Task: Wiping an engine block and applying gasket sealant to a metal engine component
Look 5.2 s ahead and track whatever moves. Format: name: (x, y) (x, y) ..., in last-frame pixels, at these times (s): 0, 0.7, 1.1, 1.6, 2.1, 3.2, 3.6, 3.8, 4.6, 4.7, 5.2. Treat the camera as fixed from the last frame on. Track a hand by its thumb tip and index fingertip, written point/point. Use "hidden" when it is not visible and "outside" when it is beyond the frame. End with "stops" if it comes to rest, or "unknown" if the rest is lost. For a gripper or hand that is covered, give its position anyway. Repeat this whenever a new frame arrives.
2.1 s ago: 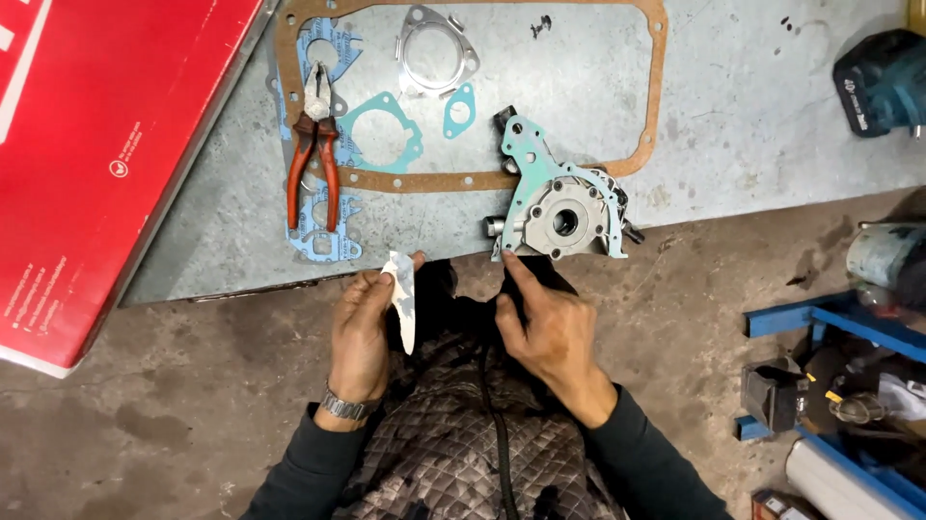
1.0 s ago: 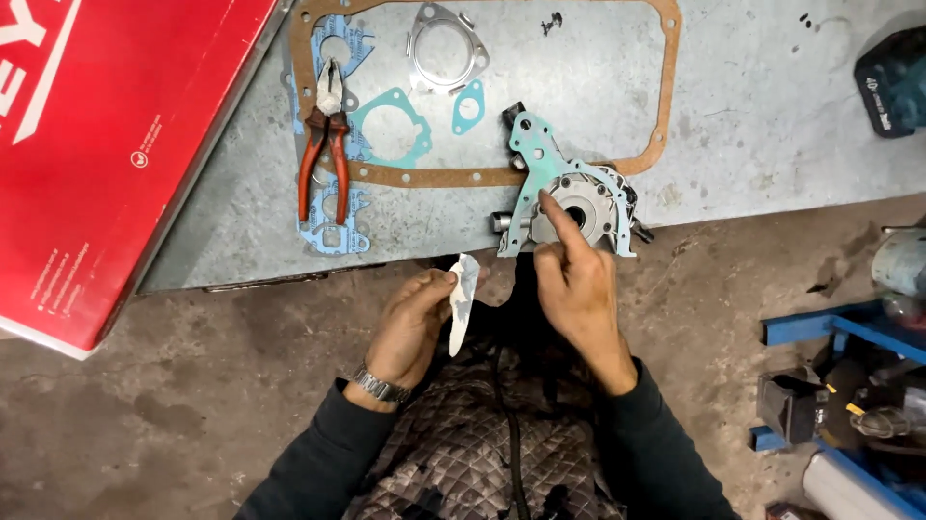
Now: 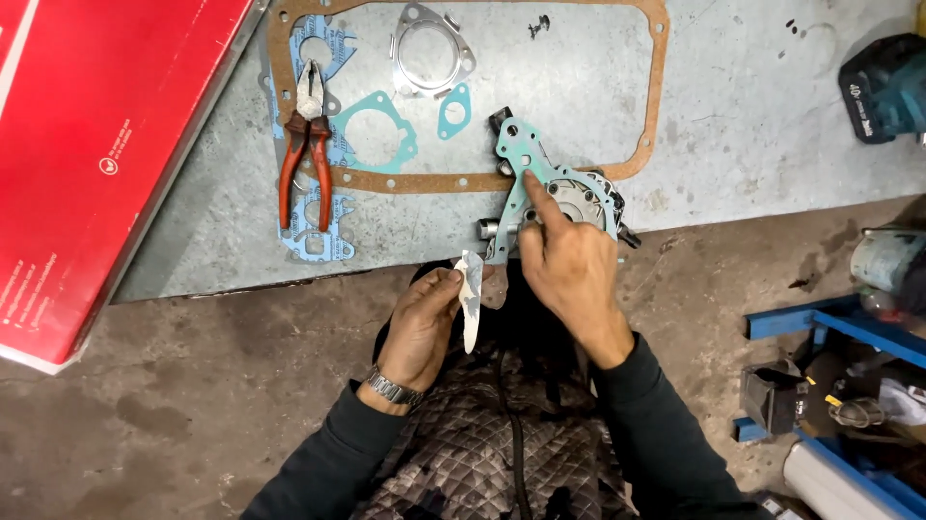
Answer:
right hand: (531, 231)/(523, 179) (505, 326)/(480, 288) (537, 300)/(522, 244) (530, 274)/(511, 235) (532, 257)/(520, 216) (528, 207)/(513, 158) (527, 315)/(501, 274) (501, 317)/(479, 278) (524, 252)/(510, 207) (526, 239)/(514, 193) (527, 242)/(514, 204)

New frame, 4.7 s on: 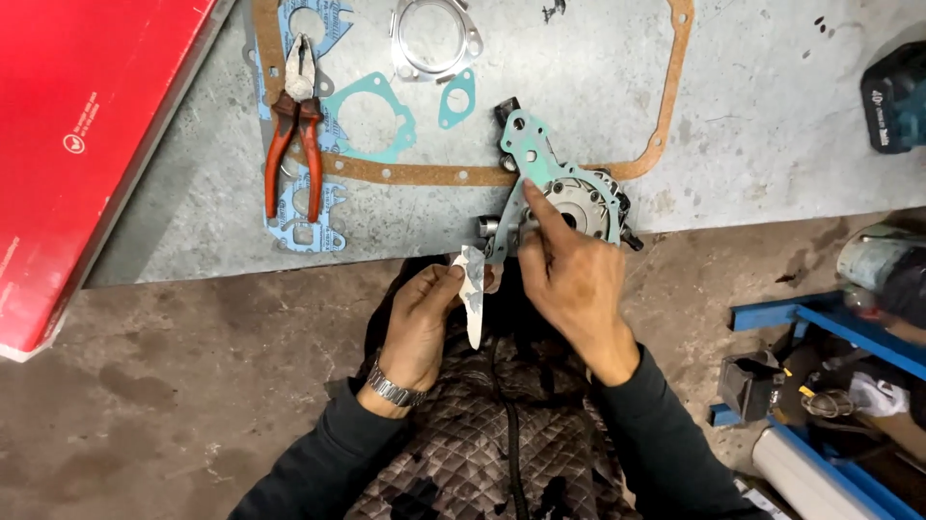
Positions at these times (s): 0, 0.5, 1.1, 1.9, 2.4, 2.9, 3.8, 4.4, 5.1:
white paper scrap smeared with grey sealant: (473, 293) (474, 293) (472, 294) (468, 282) (463, 279) (460, 278) (475, 265) (468, 265) (462, 271)
left hand: (459, 267)/(463, 281) (460, 269)/(465, 283) (454, 270)/(460, 289) (454, 263)/(462, 271) (449, 260)/(460, 274) (445, 257)/(454, 272) (461, 248)/(467, 254) (454, 245)/(464, 254) (448, 247)/(458, 260)
right hand: (529, 244)/(519, 195) (530, 247)/(519, 207) (547, 279)/(519, 231) (540, 238)/(520, 188) (524, 206)/(513, 163) (547, 210)/(542, 169) (552, 216)/(537, 165) (587, 216)/(569, 168) (556, 192)/(544, 151)

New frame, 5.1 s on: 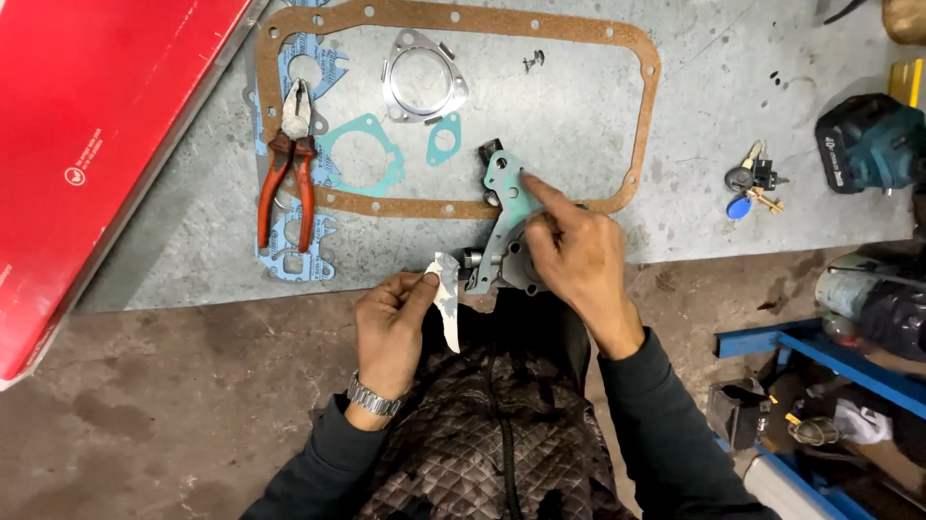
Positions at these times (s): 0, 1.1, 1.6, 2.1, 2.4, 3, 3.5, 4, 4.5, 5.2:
white paper scrap smeared with grey sealant: (446, 299) (474, 301) (486, 301) (469, 299) (471, 295) (487, 298) (481, 305) (491, 313) (487, 328) (451, 327)
left hand: (432, 275)/(442, 288) (460, 280)/(465, 284) (466, 284)/(471, 288) (451, 280)/(457, 282) (456, 281)/(460, 283) (474, 281)/(476, 283) (467, 283)/(469, 285) (481, 293)/(483, 293) (479, 306)/(480, 307) (439, 308)/(442, 306)
right hand: (536, 225)/(524, 187) (558, 297)/(522, 264) (568, 298)/(539, 258) (584, 249)/(556, 211) (603, 247)/(578, 212) (645, 273)/(615, 245) (631, 293)/(606, 255) (608, 323)/(600, 273) (538, 351)/(518, 312) (541, 290)/(522, 239)

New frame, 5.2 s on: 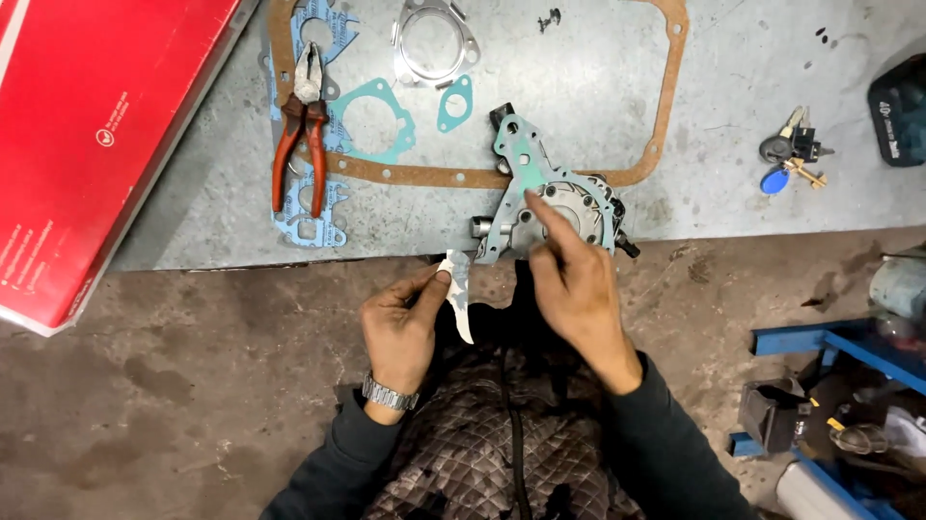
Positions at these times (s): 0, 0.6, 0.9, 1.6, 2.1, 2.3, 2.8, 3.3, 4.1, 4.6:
white paper scrap smeared with grey sealant: (457, 293) (440, 281) (444, 280) (444, 279) (446, 277) (446, 274) (438, 273) (434, 270) (424, 241) (430, 232)
left hand: (446, 274)/(449, 272) (426, 267)/(430, 267) (430, 261)/(435, 262) (429, 257)/(432, 256) (433, 254)/(438, 253) (430, 255)/(434, 254) (423, 254)/(427, 253) (421, 253)/(423, 251) (410, 231)/(410, 228) (412, 221)/(407, 219)
right hand: (549, 256)/(530, 203) (527, 201)/(514, 152) (532, 209)/(516, 174) (523, 253)/(507, 212) (484, 311)/(452, 262) (546, 253)/(517, 199) (525, 207)/(514, 158) (543, 196)/(529, 160) (514, 221)/(522, 172) (531, 230)/(527, 182)

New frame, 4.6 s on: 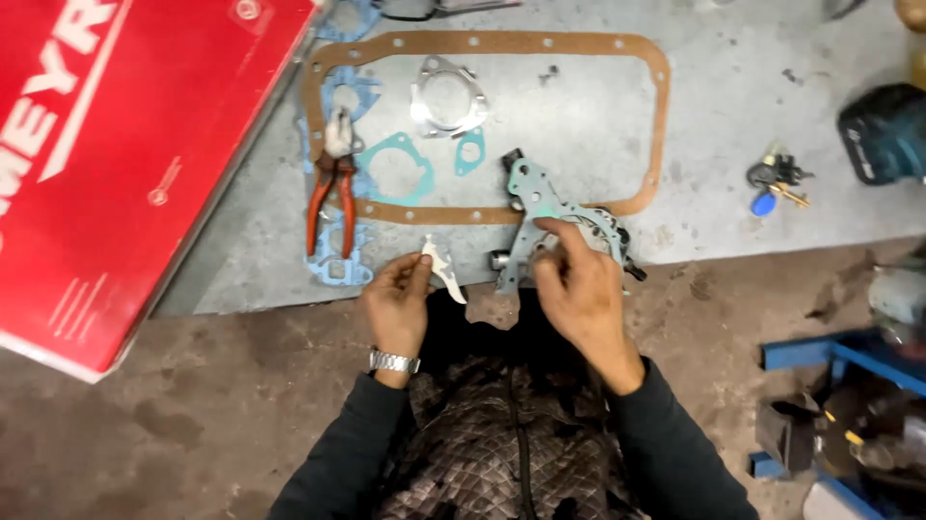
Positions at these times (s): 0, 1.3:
left hand: (426, 260)/(420, 258) outside
right hand: (539, 262)/(531, 219) outside

